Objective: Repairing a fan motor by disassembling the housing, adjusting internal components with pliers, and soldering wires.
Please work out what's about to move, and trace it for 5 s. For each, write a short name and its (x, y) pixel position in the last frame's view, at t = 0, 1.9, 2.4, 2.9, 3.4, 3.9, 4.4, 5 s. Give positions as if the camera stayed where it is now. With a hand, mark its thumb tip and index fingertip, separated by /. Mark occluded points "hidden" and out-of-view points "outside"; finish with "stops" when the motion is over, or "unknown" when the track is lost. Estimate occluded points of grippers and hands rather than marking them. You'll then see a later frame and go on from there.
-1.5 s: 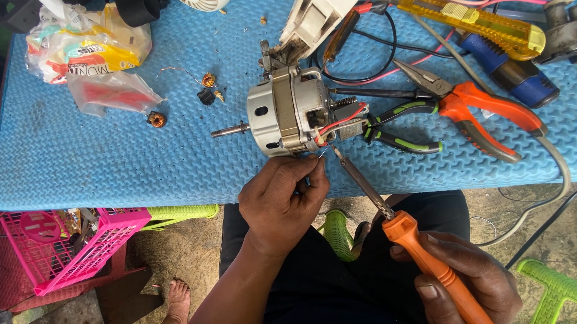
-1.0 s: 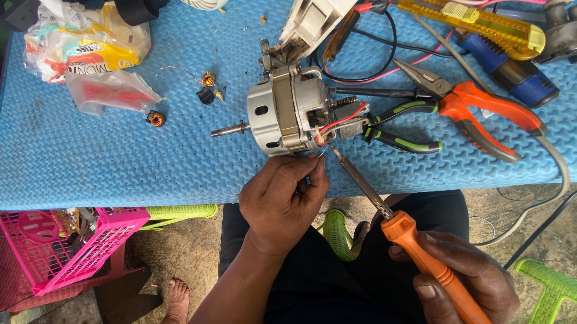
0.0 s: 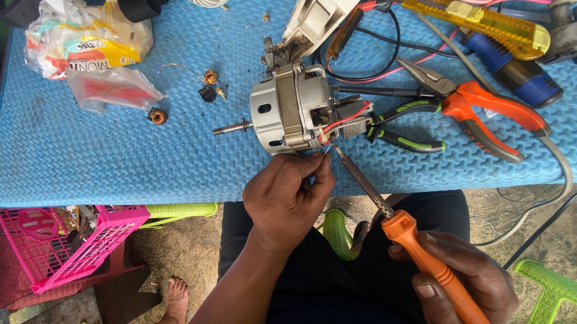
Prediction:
orange-handled soldering iron: (403, 229) outside hidden outside outside outside hidden hidden
short piece of solder wire: (327, 150) (328, 176) (337, 168) (337, 169) (349, 187) (369, 217) hidden hidden
left hand: (328, 162)/(319, 164) (329, 182)/(322, 183) (334, 177)/(329, 173) (337, 176)/(330, 174) (336, 174)/(333, 173) (360, 236)/(357, 227) (238, 226)/(239, 229) (188, 228)/(186, 232)
right hand: (419, 276)/(423, 237) (571, 197)/(574, 194) outside outside outside (385, 241)/(380, 218) (223, 96)/(226, 76) (166, 76)/(175, 56)

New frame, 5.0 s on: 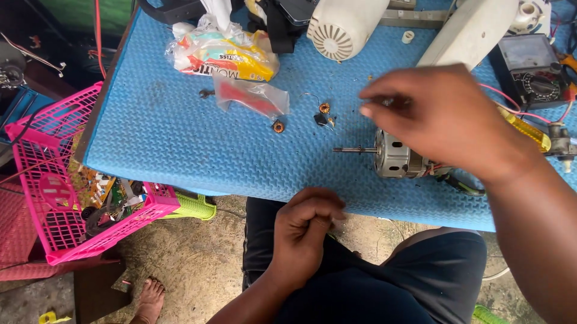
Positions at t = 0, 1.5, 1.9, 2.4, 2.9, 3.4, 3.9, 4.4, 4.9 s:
clear plastic bag of red cable ties: (251, 97) (297, 116) (321, 147) (335, 161) (313, 154) (318, 156) (313, 162) (311, 165) (309, 167)
red cable tie: hidden hidden hidden hidden (316, 162) (330, 156) (326, 153) (320, 152) (349, 124)
left hand: (331, 213)/(339, 214) (295, 140)/(293, 107) (317, 168)/(321, 141) (330, 183)/(334, 169) (317, 177)/(318, 164) (319, 181)/(317, 172) (318, 181)/(317, 165) stops
right hand: (366, 115)/(362, 103) (402, 190)/(395, 167) (361, 155)/(349, 143) (358, 167)/(352, 154) (353, 154)/(348, 142) (364, 133)/(357, 121) (353, 129)/(350, 115) (346, 122)/(337, 111) (402, 86)/(398, 81)

